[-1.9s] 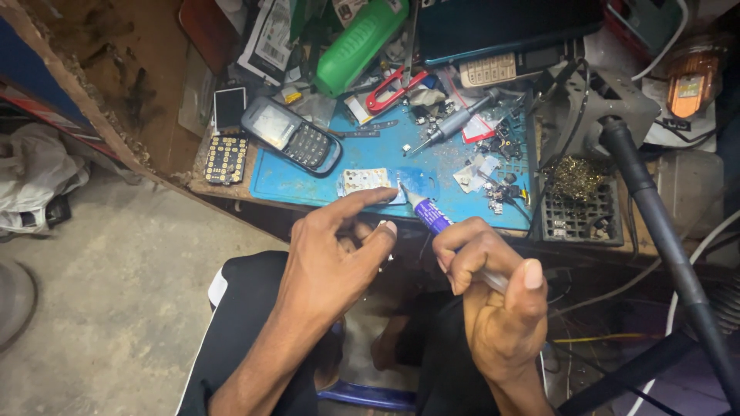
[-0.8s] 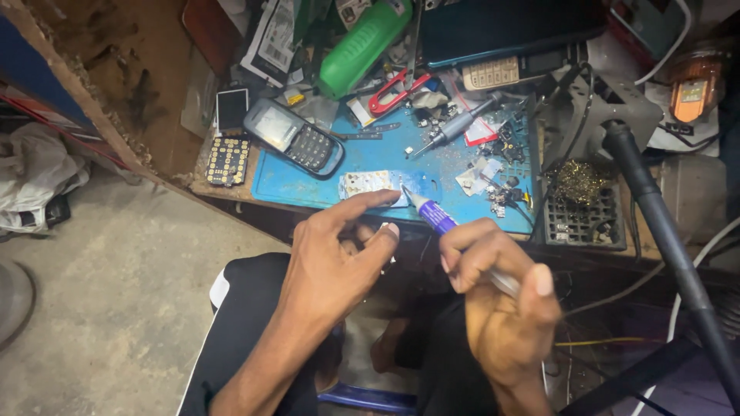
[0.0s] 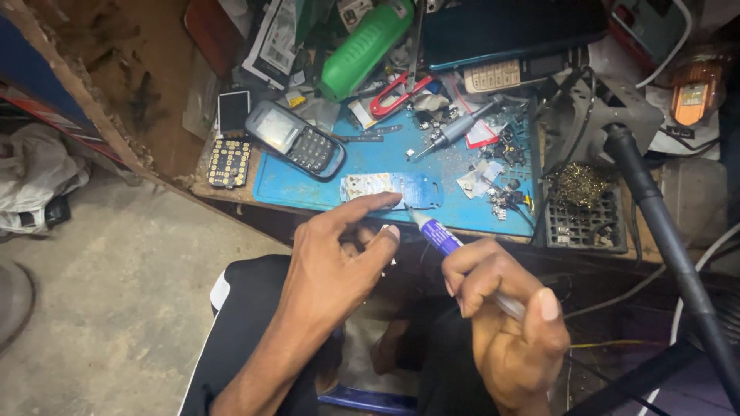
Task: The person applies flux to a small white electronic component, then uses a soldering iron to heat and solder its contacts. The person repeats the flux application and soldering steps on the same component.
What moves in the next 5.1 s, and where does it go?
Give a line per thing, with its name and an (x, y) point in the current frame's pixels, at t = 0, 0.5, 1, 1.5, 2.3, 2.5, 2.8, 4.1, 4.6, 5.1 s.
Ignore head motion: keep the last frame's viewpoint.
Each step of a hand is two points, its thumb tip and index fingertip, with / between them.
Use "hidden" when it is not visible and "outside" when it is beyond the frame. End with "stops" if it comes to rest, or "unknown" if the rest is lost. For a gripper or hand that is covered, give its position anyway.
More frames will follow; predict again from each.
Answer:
flux syringe with purple label: (446, 242) (442, 228) (439, 222) (442, 240) (477, 190) (473, 165) (469, 131) (455, 136) (449, 137) (478, 50)
small white display component with orange ribbon: (387, 237) (388, 237) (388, 237) (387, 238) (378, 219) (374, 206) (374, 202) (378, 161) stops
left hand: (391, 234)/(392, 195) (391, 233)/(394, 195) (390, 233)/(393, 195) (391, 235)/(392, 196) (382, 216)/(372, 173) (377, 213)/(363, 165) (384, 224)/(366, 169) (398, 175)/(371, 131) (393, 178)/(370, 133) (399, 175)/(372, 134)
right hand: (554, 296)/(473, 315) (540, 286)/(464, 302) (535, 281)/(459, 293) (545, 299)/(465, 317) (440, 259)/(455, 192) (432, 231)/(436, 178) (444, 231)/(432, 177) (456, 211)/(457, 187) (459, 220)/(465, 197) (471, 146)/(485, 125)

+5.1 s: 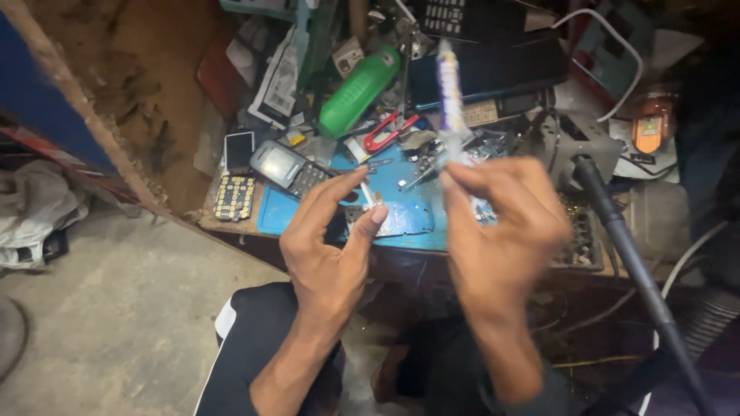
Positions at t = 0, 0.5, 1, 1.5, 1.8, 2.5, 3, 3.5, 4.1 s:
flux syringe with purple label: (451, 98) (419, 74) stops
gray soldering iron: (621, 239) (621, 239) (621, 239) (604, 255) (622, 271) (630, 293) (542, 309) (586, 315) (537, 253)
small white display component with orange ribbon: (370, 195) (372, 198) (385, 201) (383, 201) (388, 199) (388, 198) (386, 199) (378, 196) (388, 201)
left hand: (387, 208)/(361, 172) (386, 208)/(363, 172) (392, 210)/(375, 174) (390, 211)/(376, 175) (393, 209)/(381, 174) (399, 209)/(380, 171) (400, 213)/(379, 173) (392, 208)/(370, 167) (394, 217)/(380, 181)
right hand: (448, 181)/(458, 164) (407, 185)/(411, 160) (545, 301)/(547, 269) (587, 228)/(616, 190) (607, 238)/(613, 202) (610, 269)/(637, 265) (520, 295)/(534, 268) (552, 287)/(574, 275) (490, 216)/(503, 193)

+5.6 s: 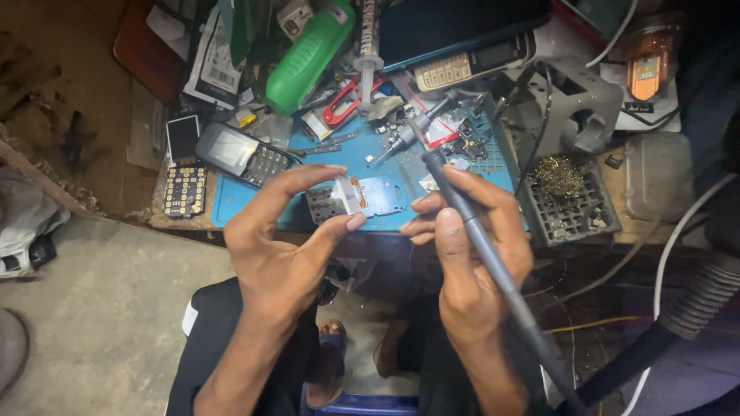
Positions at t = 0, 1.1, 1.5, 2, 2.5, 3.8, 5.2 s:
gray soldering iron: (483, 248) (491, 261) (497, 270) (497, 275) (492, 274) stops
small white display component with orange ribbon: (349, 194) (349, 188) (350, 192) (357, 189) (356, 190) (364, 199) (362, 196)
left hand: (359, 217)/(333, 173) (358, 206)/(339, 163) (357, 209)/(340, 167) (365, 206)/(351, 160) (363, 208)/(351, 167) (371, 217)/(357, 173) (364, 214)/(355, 172)
right hand: (448, 213)/(456, 174) (436, 229)/(443, 210) (439, 235)/(441, 224) (438, 236)/(441, 224) (437, 238)/(438, 227) (430, 233)/(431, 227) (427, 235)/(432, 226)

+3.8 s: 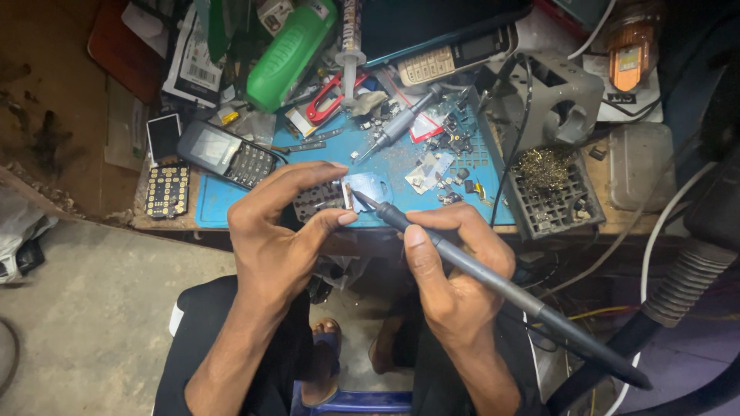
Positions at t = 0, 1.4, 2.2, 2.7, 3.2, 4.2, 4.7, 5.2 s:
gray soldering iron: (474, 268) (472, 270) (474, 274) (477, 276) (480, 280) stops
right hand: (413, 228)/(416, 221) (411, 230)/(416, 221) (413, 236)/(418, 226) (414, 237)/(419, 228) (418, 241)/(423, 234) stops

